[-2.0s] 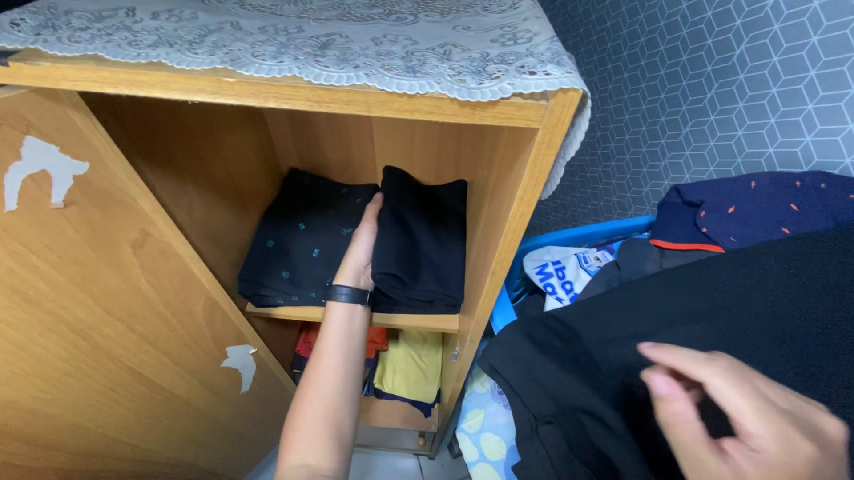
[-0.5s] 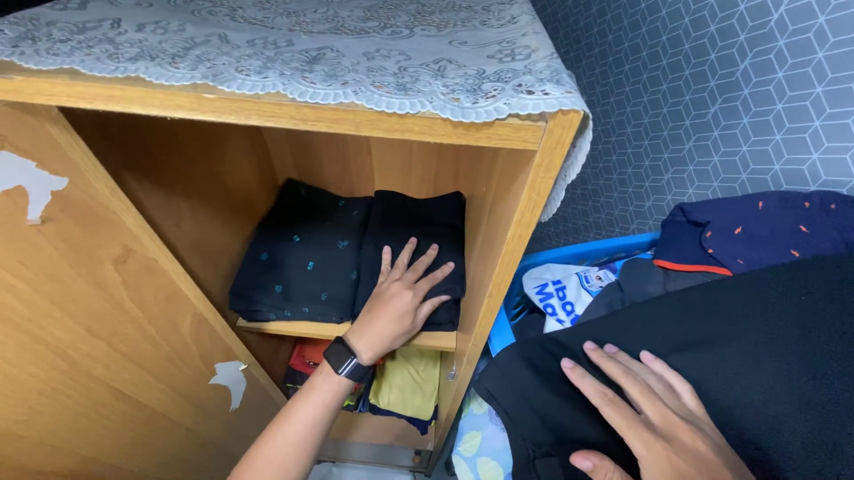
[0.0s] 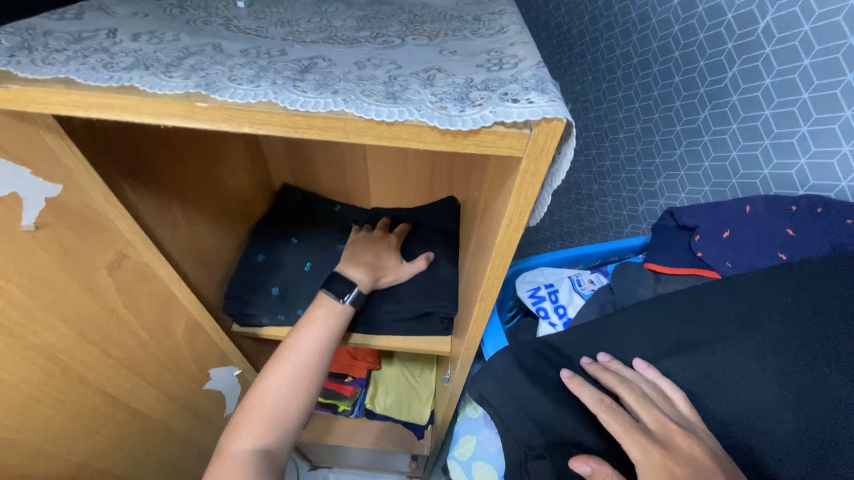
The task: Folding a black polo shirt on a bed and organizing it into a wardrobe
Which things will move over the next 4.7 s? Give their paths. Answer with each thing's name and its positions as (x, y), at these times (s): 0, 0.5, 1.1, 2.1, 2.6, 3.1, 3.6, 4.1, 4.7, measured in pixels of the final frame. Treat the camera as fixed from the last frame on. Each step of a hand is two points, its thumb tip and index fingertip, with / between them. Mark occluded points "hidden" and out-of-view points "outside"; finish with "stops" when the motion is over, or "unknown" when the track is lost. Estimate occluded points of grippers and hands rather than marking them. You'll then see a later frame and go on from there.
black polo shirt with red logo: (701, 367) (701, 367) (701, 367) (701, 367) (724, 393) (811, 431) outside hidden outside
left hand: (434, 254)/(411, 226) (439, 253)/(424, 219) (435, 263)/(416, 225) (560, 441)/(557, 432) (638, 352)/(642, 312) (788, 322)/(800, 311) outside unknown
right hand: (572, 460)/(567, 376) (618, 416)/(608, 376) (636, 404)/(619, 394) (679, 398)/(686, 349) outside outside unknown

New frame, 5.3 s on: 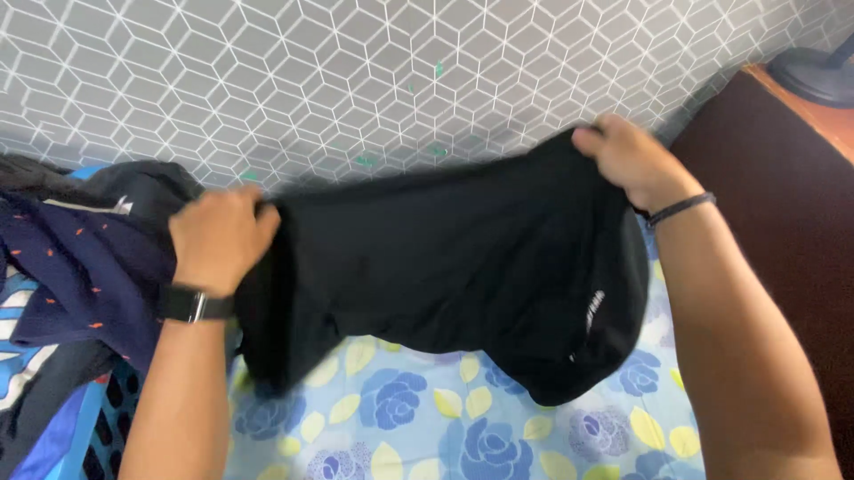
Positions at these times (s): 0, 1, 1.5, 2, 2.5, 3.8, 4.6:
black polo shirt with red logo: (440, 260) (429, 378) (442, 375) (441, 366) (434, 335) (424, 353) (432, 343)
left hand: (267, 210)/(256, 210) (289, 427)/(276, 377) (248, 261)/(240, 265) (274, 249)/(274, 233) (281, 244)/(278, 234) (237, 226)/(232, 229) (227, 227)/(220, 208)
right hand: (581, 130)/(585, 133) (646, 364)/(652, 347) (632, 267)/(641, 265) (569, 229)/(574, 217) (577, 222)/(579, 226) (597, 193)/(605, 182) (603, 193)/(614, 183)

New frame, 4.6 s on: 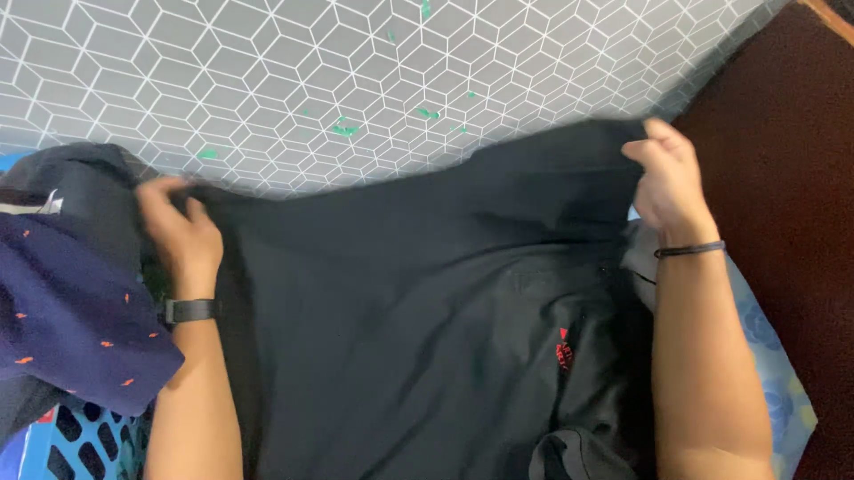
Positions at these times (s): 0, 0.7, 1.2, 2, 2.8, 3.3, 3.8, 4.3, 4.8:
black polo shirt with red logo: (434, 327) (443, 335) (438, 343) (429, 334) (434, 335) (441, 337) (437, 332) (447, 362) (436, 364)
left hand: (190, 210)/(178, 189) (215, 232)/(194, 223) (223, 261)/(192, 274) (184, 247)/(206, 261) (194, 268)/(203, 264) (230, 242)/(214, 251) (217, 228)/(219, 239) (250, 406)/(189, 395) unknown
right hand: (625, 152)/(639, 138) (630, 213)/(663, 212) (722, 278)/(739, 279) (598, 215)/(628, 221) (606, 185)/(628, 189) (597, 158)/(607, 161) (647, 102)/(656, 106) (637, 404)/(693, 366) (784, 455)/(780, 450)

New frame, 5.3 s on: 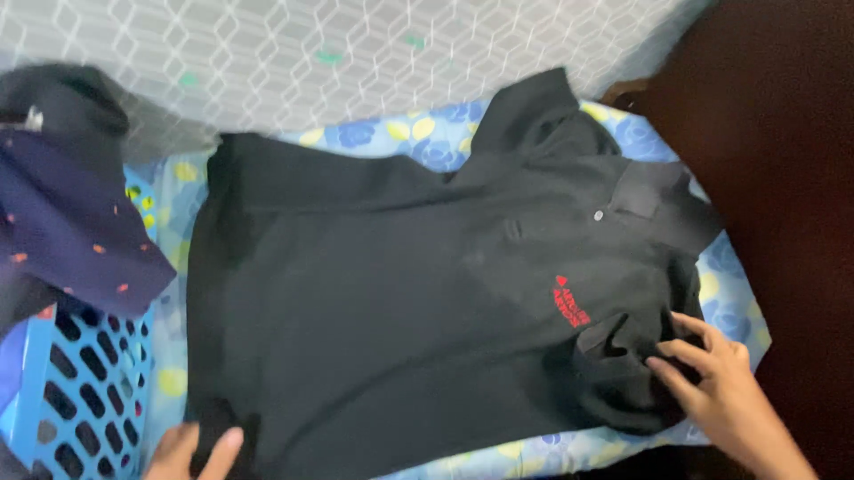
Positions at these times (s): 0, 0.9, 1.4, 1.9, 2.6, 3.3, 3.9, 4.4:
black polo shirt with red logo: (434, 307) (442, 308) (434, 193) (398, 115) (425, 315) (430, 314) (425, 277) (421, 278)
left hand: (228, 429)/(193, 419) (250, 414)/(235, 404) (114, 157)/(88, 143) (1, 250)/outside outside/(198, 442) (262, 186)/(263, 166) (263, 127)/(259, 125) (241, 133)/(225, 143)
right hand: (655, 376)/(654, 360) (742, 352)/(715, 321) (784, 46)/(752, 72) unknown

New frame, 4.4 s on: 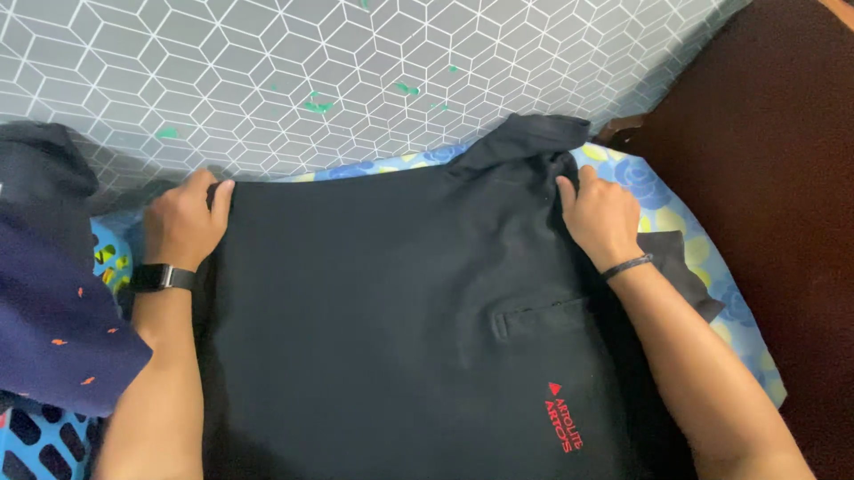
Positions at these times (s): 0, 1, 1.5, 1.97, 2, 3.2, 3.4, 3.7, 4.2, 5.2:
left hand: (227, 185)/(211, 196) (338, 242)/(308, 213) (492, 309)/(500, 268) (467, 299)/(462, 252) (445, 291)/(436, 245) (188, 191)/(177, 188) (379, 208)/(375, 183) (468, 224)/(462, 186) (282, 200)/(288, 180) (210, 183)/(190, 186)
right hand: (562, 179)/(589, 191) (648, 223)/(676, 243) (696, 247)/(719, 250) (520, 273)/(519, 236) (523, 272)/(524, 232) (574, 149)/(583, 149) (563, 155)/(575, 161) (480, 196)/(483, 204) (519, 162)/(547, 141) (553, 124)/(570, 108)

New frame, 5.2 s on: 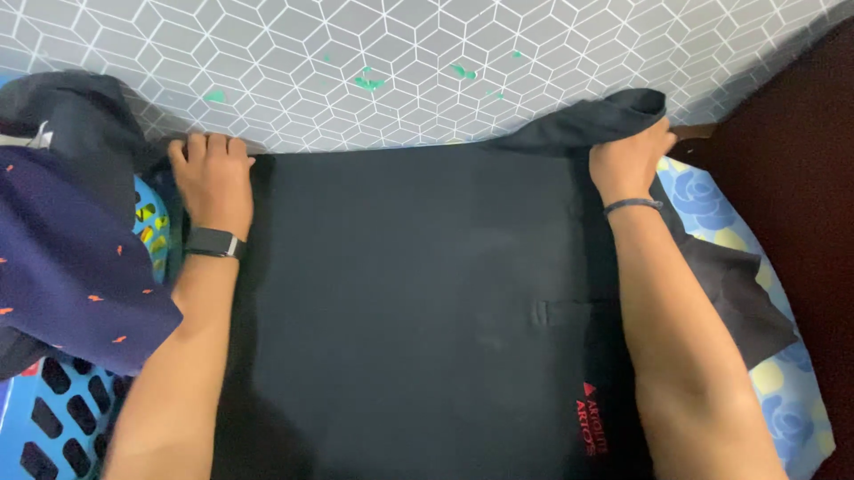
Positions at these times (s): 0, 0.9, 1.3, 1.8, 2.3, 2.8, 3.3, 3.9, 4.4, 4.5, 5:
left hand: (253, 155)/(234, 156) (207, 170)/(190, 163) (233, 193)/(208, 184) (220, 420)/(193, 381) outside outside (236, 333)/(213, 300) (255, 234)/(205, 221) (220, 164)/(214, 158) (255, 166)/(253, 156) (261, 168)/(264, 161)
right hand: (615, 129)/(637, 112) (607, 153)/(636, 130) (601, 128)/(629, 125) (613, 165)/(655, 123) (236, 306)/(219, 275) (215, 270)/(201, 218) (271, 288)/(261, 243) (490, 214)/(495, 178) (604, 178)/(653, 143) (614, 167)/(673, 107) (648, 113)/(673, 100)

